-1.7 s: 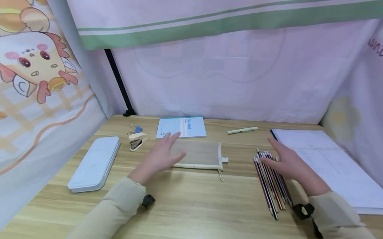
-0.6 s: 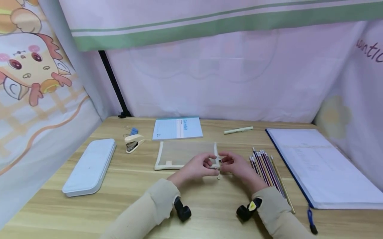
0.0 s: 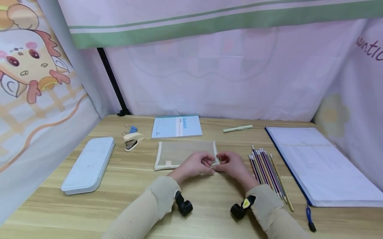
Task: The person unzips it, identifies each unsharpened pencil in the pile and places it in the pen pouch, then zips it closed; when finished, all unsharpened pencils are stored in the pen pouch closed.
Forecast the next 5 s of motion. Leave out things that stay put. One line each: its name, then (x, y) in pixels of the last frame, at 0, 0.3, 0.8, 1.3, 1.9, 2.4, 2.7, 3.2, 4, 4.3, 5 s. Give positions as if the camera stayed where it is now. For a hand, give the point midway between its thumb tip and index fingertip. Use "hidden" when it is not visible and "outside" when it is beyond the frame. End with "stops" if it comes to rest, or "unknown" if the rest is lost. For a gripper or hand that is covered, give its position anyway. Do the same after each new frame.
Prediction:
left hand: (211, 167) (210, 167) (205, 163) (205, 165) (193, 166) (150, 171) (148, 172) (178, 151) (187, 161) stops
right hand: (212, 161) (213, 162) (215, 162) (210, 159) (214, 162) (216, 161) (216, 161) (216, 161) (216, 160) (222, 156) (275, 167)

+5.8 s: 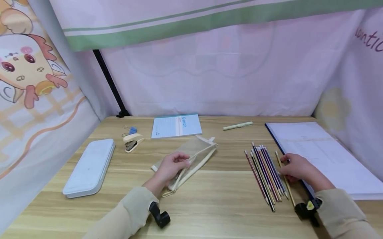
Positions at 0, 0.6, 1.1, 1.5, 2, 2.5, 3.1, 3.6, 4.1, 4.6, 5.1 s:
mesh zipper pen pouch: (189, 160) (190, 160) (197, 161) (199, 160) stops
yellow unsharpened pencil: (285, 178) (257, 157) (212, 162) (208, 162) hidden hidden hidden hidden hidden hidden hidden
yellow unsharpened pencil: hidden hidden hidden hidden hidden hidden (266, 175) (266, 175) (266, 175) (263, 174) (246, 155)
left hand: (187, 160) (189, 159) (196, 158) stops
right hand: (278, 166) (258, 147) (216, 151) (206, 156) (206, 159) (251, 159) (262, 164) (259, 163) (259, 162) (258, 162) (245, 146)

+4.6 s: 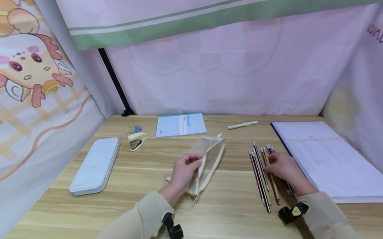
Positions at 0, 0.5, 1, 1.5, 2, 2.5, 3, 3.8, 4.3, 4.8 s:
yellow unsharpened pencil: (269, 175) (252, 155) (217, 161) hidden hidden hidden hidden hidden hidden hidden
red striped unsharpened pencil: (272, 179) (272, 179) (272, 179) (272, 179) (272, 179) (272, 179) (272, 178) (268, 169) (234, 160) (216, 164)
left hand: (200, 159) (201, 158) (205, 157) (209, 157) (205, 156) (200, 156) (200, 157) (202, 159) (206, 161) (207, 160)
right hand: (264, 162) (250, 146) (216, 154) (210, 163) (237, 156) (264, 162) (265, 167) (263, 159) (233, 153) (212, 164)

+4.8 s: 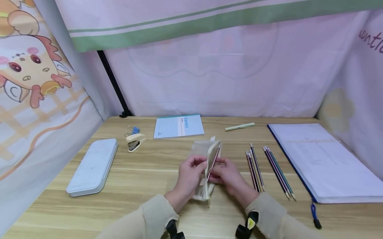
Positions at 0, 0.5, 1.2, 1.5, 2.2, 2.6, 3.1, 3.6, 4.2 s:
red striped unsharpened pencil: (213, 163) (209, 164) (205, 162) (205, 162) (203, 161) (205, 160) (205, 162) hidden hidden
yellow unsharpened pencil: (259, 180) (259, 180) (259, 180) (259, 180) (259, 180) (261, 181) (252, 164) (220, 163) hidden
left hand: (205, 161) (203, 160) (197, 158) (197, 158) (196, 156) (197, 156) (197, 157) (205, 160) (207, 160)
right hand: (209, 164) (208, 165) (249, 162) (251, 166) (252, 168) (253, 168) (250, 154) (219, 157) (209, 168)

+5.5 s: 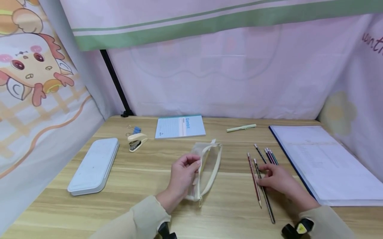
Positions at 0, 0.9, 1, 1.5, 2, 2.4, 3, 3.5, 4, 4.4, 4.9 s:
mesh zipper pen pouch: (205, 171) (208, 172) (210, 172) (212, 173) (214, 167) (213, 163) (213, 162) (209, 162) (226, 164) (226, 164) (221, 164)
dark unsharpened pencil: (264, 191) (250, 161) (242, 163) (224, 164) (218, 161) (217, 154) hidden hidden hidden hidden hidden
left hand: (198, 160) (204, 162) (206, 163) (212, 163) (208, 156) (208, 150) (212, 158) (209, 185) (212, 190) (210, 189) (192, 183)
right hand: (255, 175) (249, 153) (242, 154) (219, 165) (221, 163) (221, 175) (216, 188) (214, 186) (212, 189) (219, 185) (242, 170)

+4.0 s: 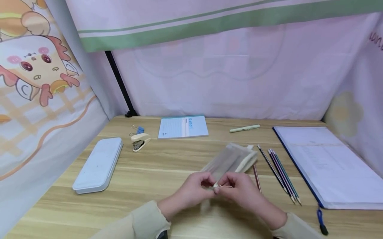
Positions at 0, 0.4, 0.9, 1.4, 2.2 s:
mesh zipper pen pouch: (229, 165) (228, 165) (224, 165) (219, 165) (214, 157)
left hand: (215, 190) (212, 189) (194, 183) (185, 179) (183, 161)
right hand: (214, 189) (221, 185) (244, 171) (256, 170) (245, 167)

